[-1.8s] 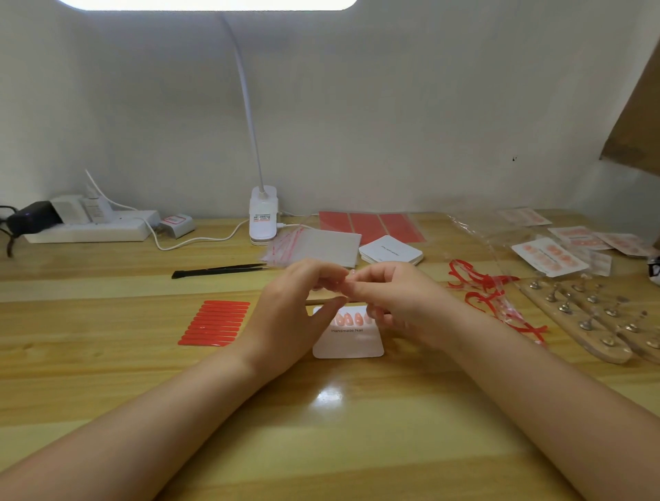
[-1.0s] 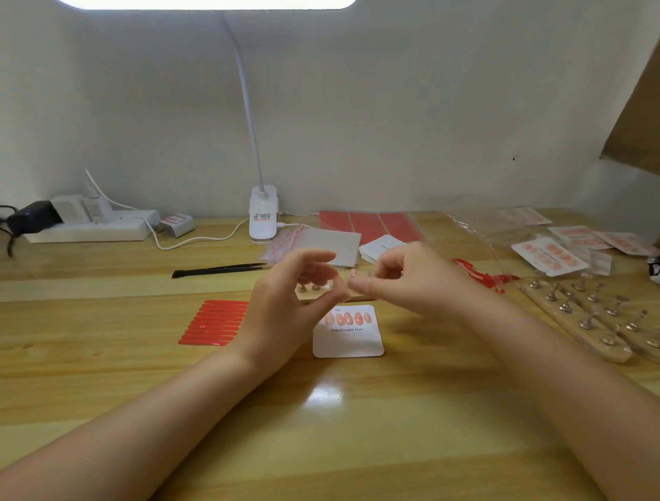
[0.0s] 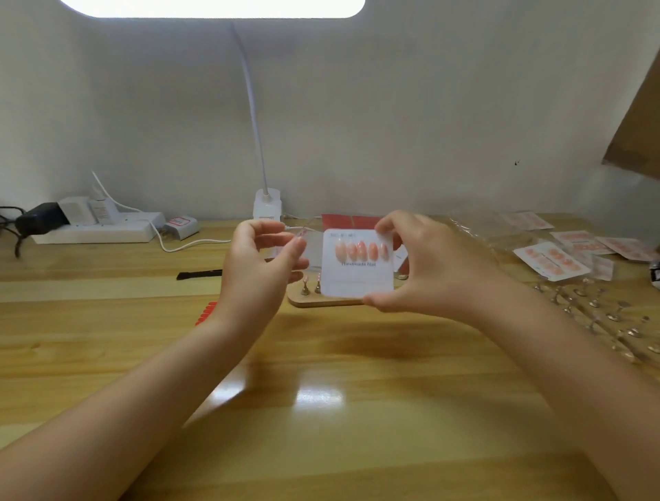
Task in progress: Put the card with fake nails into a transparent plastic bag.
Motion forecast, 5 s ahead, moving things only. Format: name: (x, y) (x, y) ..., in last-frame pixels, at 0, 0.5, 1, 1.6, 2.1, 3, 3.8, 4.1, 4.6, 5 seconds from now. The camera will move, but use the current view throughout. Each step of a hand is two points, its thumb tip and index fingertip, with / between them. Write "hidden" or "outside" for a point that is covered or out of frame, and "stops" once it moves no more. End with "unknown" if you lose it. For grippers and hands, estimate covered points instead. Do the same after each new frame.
white fake-nail display card: (357, 263) (347, 234) (374, 234) (373, 231) (374, 230) (379, 228) (379, 244) (364, 263) (355, 305) (354, 349)
large pink fake nail: (301, 237) (299, 230) (315, 230) (347, 259) (349, 256) (354, 248) (356, 264) (346, 287) (331, 320) (331, 341)
left hand: (300, 237)/(284, 225) (307, 234)/(289, 215) (324, 236)/(306, 216) (351, 261)/(346, 254) (347, 260)/(345, 252) (356, 266)/(336, 209) (370, 289)/(340, 221) (370, 302)/(333, 213) (344, 332)/(332, 282) (348, 376)/(339, 316)
right hand: (362, 302)/(373, 235) (338, 271)/(375, 198) (368, 242)/(361, 229) (368, 238)/(360, 229) (369, 236)/(357, 226) (350, 245)/(356, 216) (350, 265)/(357, 235) (339, 267)/(339, 257) (387, 224)/(368, 277) (368, 283)/(379, 302)

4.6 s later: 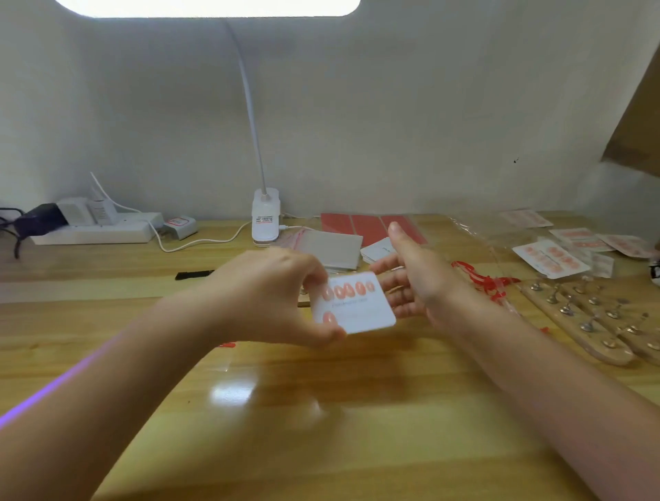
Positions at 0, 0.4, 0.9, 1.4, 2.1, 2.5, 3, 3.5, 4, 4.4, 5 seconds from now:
white fake-nail display card: (353, 304) (352, 348) stops
oval wooden nail stand: (304, 299) (304, 299) (304, 299) (341, 294) (341, 299) stops
large pink fake nail: (329, 319) (329, 340) (330, 365) stops
pink fake nail: hidden hidden (370, 275) (375, 274) (375, 271) (341, 282) (340, 282) (340, 283) (331, 279) stops
small metal nail holder: (369, 285) (369, 285) (369, 285) (373, 281) (372, 278) (342, 291) (341, 290) (342, 292) (367, 272) (376, 277) (378, 284)
left hand: (342, 331)/(330, 281) (347, 375)/(338, 315) (294, 281)/(286, 267) (311, 292)/(312, 262) (322, 278)/(314, 252) (344, 293)/(339, 270) (338, 288)/(337, 261) (341, 288)/(335, 262) (335, 283)/(325, 250) (340, 289)/(329, 254) (340, 290)/(331, 256)
right hand: (385, 223)/(366, 276) (366, 282)/(377, 301) (369, 289)/(361, 290) (373, 276)/(379, 297) (370, 272)/(372, 282) (345, 290)/(341, 281) (345, 290)/(343, 283) (345, 292)/(343, 291) (368, 269)/(369, 275) (373, 271)/(375, 281) (390, 275)/(393, 291)

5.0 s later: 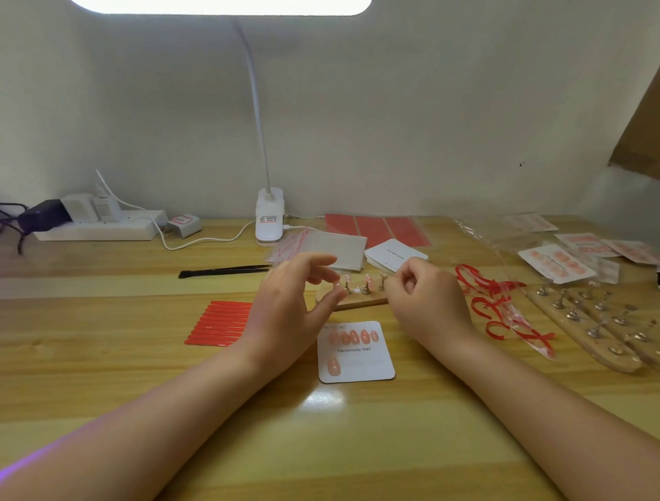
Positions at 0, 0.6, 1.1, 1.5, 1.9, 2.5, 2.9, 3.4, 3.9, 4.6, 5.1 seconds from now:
white fake-nail display card: (355, 351) (355, 351) (355, 351) (355, 351) (355, 349) (354, 325) (324, 278) (318, 283) (367, 228) (375, 223) (369, 224)
large pink fake nail: (333, 367) (333, 367) (333, 367) (333, 367) (334, 363) (335, 342) (299, 298) (288, 301) (337, 245) (345, 246) (344, 245)
pink fake nail: (337, 284) (339, 288) (347, 287) (335, 281) (331, 281) (314, 264) (284, 229) (279, 228) (303, 213) (346, 229) (357, 248)
left hand: (345, 291)/(336, 256) (351, 301)/(334, 281) (352, 295)/(345, 256) (342, 286)/(330, 252) (338, 286)/(325, 251) (315, 261)/(306, 243) (281, 224)/(266, 214) (276, 222)/(261, 213) (301, 215)/(288, 197) (343, 232)/(338, 227) (352, 243)/(352, 242)
right hand: (395, 277)/(398, 293) (343, 288)/(342, 308) (348, 275)/(343, 299) (348, 349)/(356, 319) (361, 377)/(358, 321) (361, 353)/(354, 278) (328, 320)/(336, 233) (313, 306)/(328, 262) (372, 236)/(366, 222) (379, 222)/(372, 215) (376, 225)/(367, 224)

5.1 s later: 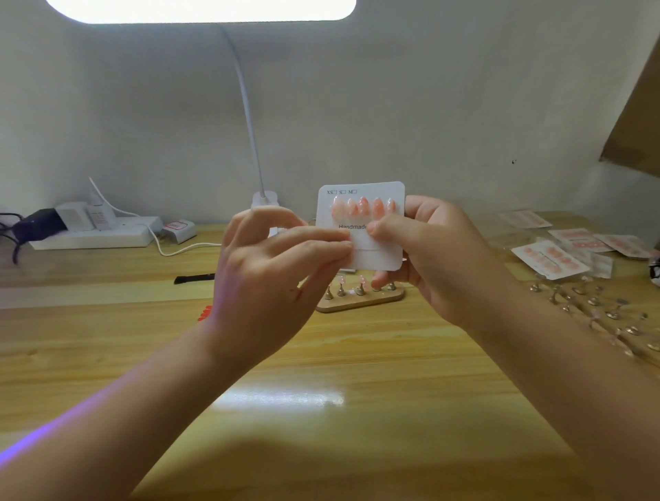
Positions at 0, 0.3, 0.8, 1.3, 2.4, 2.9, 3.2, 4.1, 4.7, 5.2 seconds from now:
white fake-nail display card: (360, 226) (363, 227) (361, 225) (365, 233) (365, 263) (359, 344) stops
large pink fake nail: (335, 248) (334, 247) (332, 246) (337, 253) (343, 276) (338, 357) stops
pink fake nail: (349, 250) (348, 251) (350, 247) (351, 254) (356, 278) (349, 357) stops
pink fake nail: (361, 280) (361, 280) (361, 280) (361, 280) (361, 280) (361, 280) (362, 280) (348, 279) (336, 283) (339, 284)
small metal nail holder: (360, 290) (360, 290) (360, 290) (360, 290) (360, 290) (360, 290) (362, 291) (352, 288) (341, 291) (343, 293)
left hand: (342, 245)/(343, 245) (337, 242)/(340, 231) (321, 225)/(337, 243) (328, 236)/(340, 249) (331, 262)/(326, 248) (331, 332)/(326, 316) (320, 288)/(306, 262) (340, 286)/(334, 252) (338, 292)/(339, 265) (341, 293)/(333, 271)
right hand: (366, 227)/(357, 226) (367, 229)/(357, 221) (345, 247)/(344, 214) (339, 252)/(353, 218) (378, 221)/(380, 233) (368, 281)/(379, 298) (364, 285)/(374, 307) (354, 285)/(351, 285) (346, 291)/(341, 287) (347, 292)/(341, 289)

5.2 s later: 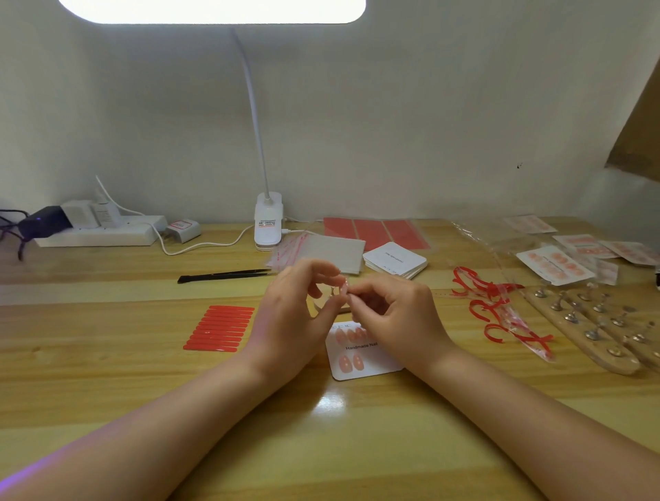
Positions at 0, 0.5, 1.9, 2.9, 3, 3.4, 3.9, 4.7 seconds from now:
white fake-nail display card: (363, 349) (363, 349) (363, 349) (369, 345) (370, 342) (356, 255) (346, 220) (357, 204)
large pink fake nail: (345, 364) (345, 364) (345, 364) (348, 358) (350, 355) (330, 272) hidden hidden
pink fake nail: (358, 363) (358, 363) (358, 363) (361, 359) (363, 355) (345, 273) (339, 242) (344, 227)
pink fake nail: (344, 286) (342, 283) (337, 285) (333, 286) (329, 278) (323, 238) (328, 226) (328, 211)
small metal nail holder: (348, 295) (346, 293) (364, 294) stops
left hand: (345, 295)/(338, 273) (339, 296)/(340, 273) (338, 292)/(340, 280) (337, 292)/(334, 275) (334, 284)/(331, 267) (327, 242)/(325, 234) (334, 235)/(331, 212) (334, 216)/(326, 195)
right hand: (351, 294)/(345, 292) (348, 297)/(342, 293) (365, 358)/(356, 310) (377, 374)/(369, 313) (378, 368)/(368, 304) (356, 297)/(380, 196) (364, 233)/(354, 227) (378, 212)/(372, 212)

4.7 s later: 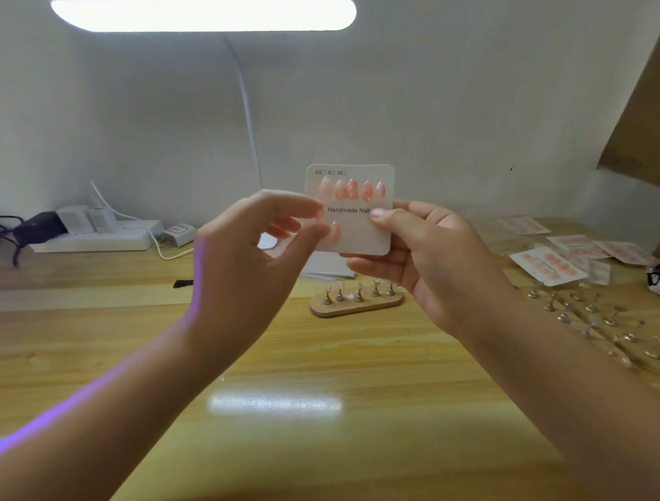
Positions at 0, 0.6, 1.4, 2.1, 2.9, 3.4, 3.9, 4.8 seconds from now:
white fake-nail display card: (349, 209) (338, 212) (344, 210) (337, 215) (340, 210) (343, 213) (335, 211) (341, 199)
pink fake nail: (321, 216) (328, 225) (342, 231) (339, 233) (343, 230) (346, 232) (340, 228) (346, 221)
left hand: (326, 221)/(318, 200) (321, 219)/(316, 224) (328, 228)/(320, 215) (333, 223)/(322, 222) (303, 207)/(323, 214) (317, 215)/(300, 188) (326, 225)/(330, 218) (304, 208)/(287, 174)
right hand: (370, 216)/(364, 216) (360, 215)/(349, 212) (366, 215)/(354, 213) (359, 218)/(345, 214) (358, 224)/(345, 216) (347, 234)/(343, 220) (349, 233)/(330, 219) (357, 229)/(344, 214)

